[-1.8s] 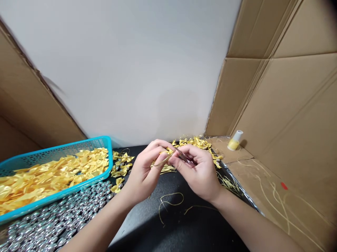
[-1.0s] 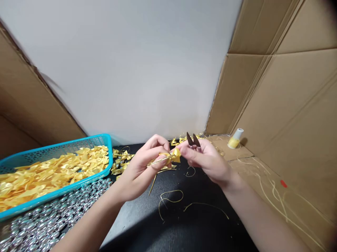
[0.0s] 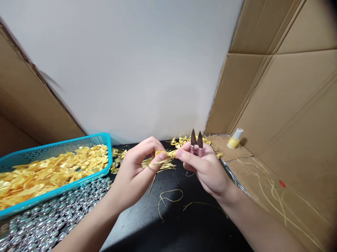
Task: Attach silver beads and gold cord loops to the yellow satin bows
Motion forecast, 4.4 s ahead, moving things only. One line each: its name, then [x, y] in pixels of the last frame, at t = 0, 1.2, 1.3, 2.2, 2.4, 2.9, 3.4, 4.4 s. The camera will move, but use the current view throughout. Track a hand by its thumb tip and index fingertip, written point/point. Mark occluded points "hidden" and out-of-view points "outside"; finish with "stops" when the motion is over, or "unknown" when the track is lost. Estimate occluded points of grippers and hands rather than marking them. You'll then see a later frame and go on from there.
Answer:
pink thread snips: [196, 146] [198, 157] [189, 163] [199, 132] [181, 169] [185, 175] [185, 176] [189, 175]
yellow satin bow with cord loop: [167, 154] [171, 144] [169, 151] hidden hidden hidden hidden hidden
looped gold cord: [169, 198] [169, 198] [169, 198] [169, 198] [169, 198] [169, 198] [163, 202] [171, 196]
left hand: [165, 153]/[163, 166] [161, 153]/[166, 150] [164, 152]/[166, 153] [158, 193]/[163, 191] [159, 211]/[157, 205] [153, 211]/[156, 212] [156, 214]/[159, 212] [163, 214]/[164, 212]
right hand: [173, 154]/[179, 158] [174, 160]/[173, 151] [172, 164]/[168, 160] [194, 136]/[196, 135] [182, 169]/[182, 166] [184, 181]/[181, 175] [167, 215]/[167, 221] [193, 172]/[193, 171]

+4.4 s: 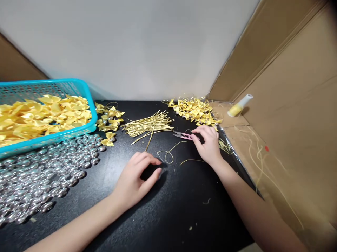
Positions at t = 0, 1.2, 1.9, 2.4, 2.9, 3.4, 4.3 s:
pink thread snips: [187, 137] [204, 141] [202, 147] [201, 147] [211, 141] [222, 137] [220, 135]
looped gold cord: [168, 154] [190, 132] [183, 148] [182, 149] [183, 141] [167, 168] [167, 168]
gold cord strand: [196, 160] [196, 160] [196, 160] [196, 160] [196, 160] [196, 160] [210, 151]
left hand: [160, 168]/[161, 167] [188, 137]/[186, 142] [195, 142]/[189, 152] [197, 144]/[187, 152] [196, 148]/[191, 155] [180, 151]/[182, 144] [172, 191]/[179, 162]
right hand: [191, 135]/[191, 134] [203, 142]/[195, 148] [200, 146]/[200, 158] [198, 148]/[199, 157] [212, 139]/[204, 147] [217, 138]/[219, 145] [206, 150]/[218, 143]

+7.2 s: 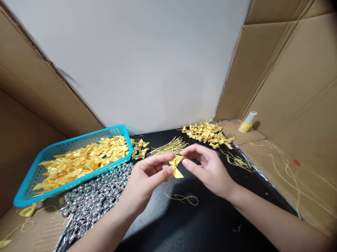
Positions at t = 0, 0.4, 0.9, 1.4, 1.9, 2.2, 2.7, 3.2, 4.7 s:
yellow satin bow: [175, 166] [177, 168] [176, 169] [177, 170] [170, 165] [173, 166] [174, 163] [172, 167] [176, 177]
silver bead: hidden hidden hidden hidden [173, 166] [174, 171] [177, 168] [178, 170] [183, 181]
left hand: [175, 169]/[173, 158] [178, 172]/[174, 158] [176, 171]/[174, 154] [180, 174]/[181, 173] [173, 169]/[172, 166] [173, 164]/[174, 168] [172, 163]/[177, 155] [179, 174]/[185, 166] [183, 185]/[191, 173]
right hand: [181, 162]/[181, 160] [177, 177]/[182, 159] [180, 174]/[184, 158] [183, 193]/[189, 206] [185, 166]/[186, 162] [194, 175]/[195, 167] [194, 165]/[198, 164] [192, 170]/[195, 173] [189, 177]/[194, 179]

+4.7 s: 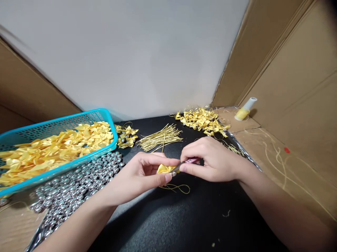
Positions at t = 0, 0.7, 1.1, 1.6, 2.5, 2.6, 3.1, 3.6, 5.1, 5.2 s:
pink thread snips: [187, 162] [170, 135] [176, 137] stops
yellow satin bow: [166, 169] [152, 145] [163, 146] [175, 160] [180, 171] [177, 172] [184, 172] [180, 174] [183, 180] [182, 181]
silver bead: [173, 174] hidden hidden [180, 165] stops
left hand: [174, 179]/[183, 165] [157, 142]/[159, 139] [164, 147]/[166, 141] [175, 161]/[175, 154] [180, 174]/[176, 173] [180, 174]/[176, 173] [178, 177]/[178, 177] [179, 177]/[179, 178] [179, 182]/[184, 186] [179, 181]/[184, 185]
right hand: [180, 169]/[186, 171] [169, 138]/[169, 137] [163, 152]/[167, 152] [182, 167]/[179, 166] [183, 170]/[182, 169] [181, 172]/[180, 173] [190, 160]/[189, 165] [184, 175]/[183, 175] [187, 177]/[187, 182] [187, 178]/[188, 183]

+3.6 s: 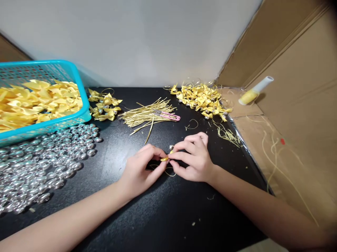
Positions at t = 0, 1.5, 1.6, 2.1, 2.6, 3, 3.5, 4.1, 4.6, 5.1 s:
yellow satin bow: [167, 157] [169, 164] [169, 165] [172, 164] [170, 163] [171, 162] [169, 162] [169, 161] [167, 161] [167, 163]
left hand: [165, 160]/[165, 161] [165, 165]/[170, 170] [165, 164]/[170, 170] [164, 165]/[168, 171] [166, 162]/[169, 167] [166, 161]/[167, 167] [167, 161]/[169, 166] [167, 160]/[166, 166] [166, 161]/[165, 167] [167, 161]/[165, 169]
right hand: [172, 159]/[170, 159] [174, 161]/[175, 166] [174, 162]/[176, 167] [193, 135]/[194, 141] [172, 160]/[171, 161] [177, 155]/[177, 161] [172, 157]/[173, 162] [175, 156]/[175, 159] [171, 159]/[171, 162] [170, 160]/[172, 163]

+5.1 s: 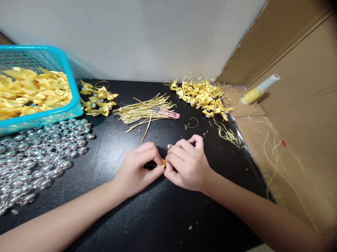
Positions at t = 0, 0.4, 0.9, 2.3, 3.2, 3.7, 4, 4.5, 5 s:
yellow satin bow: [164, 163] [167, 162] [167, 160] [168, 157] [168, 158] [168, 158] [170, 156] [167, 161] [170, 161]
left hand: [164, 161]/[162, 170] [163, 161]/[160, 168] [162, 162]/[161, 171] [164, 157]/[161, 166] [164, 161]/[169, 162] [161, 163]/[166, 166] [160, 163]/[164, 170] stops
right hand: [168, 160]/[170, 164] [169, 159]/[169, 161] [173, 156]/[170, 155] [172, 150]/[175, 164] [174, 152]/[174, 161] [173, 155]/[173, 160] [184, 151]/[179, 155] [171, 160]/[170, 163] [186, 141]/[184, 148]

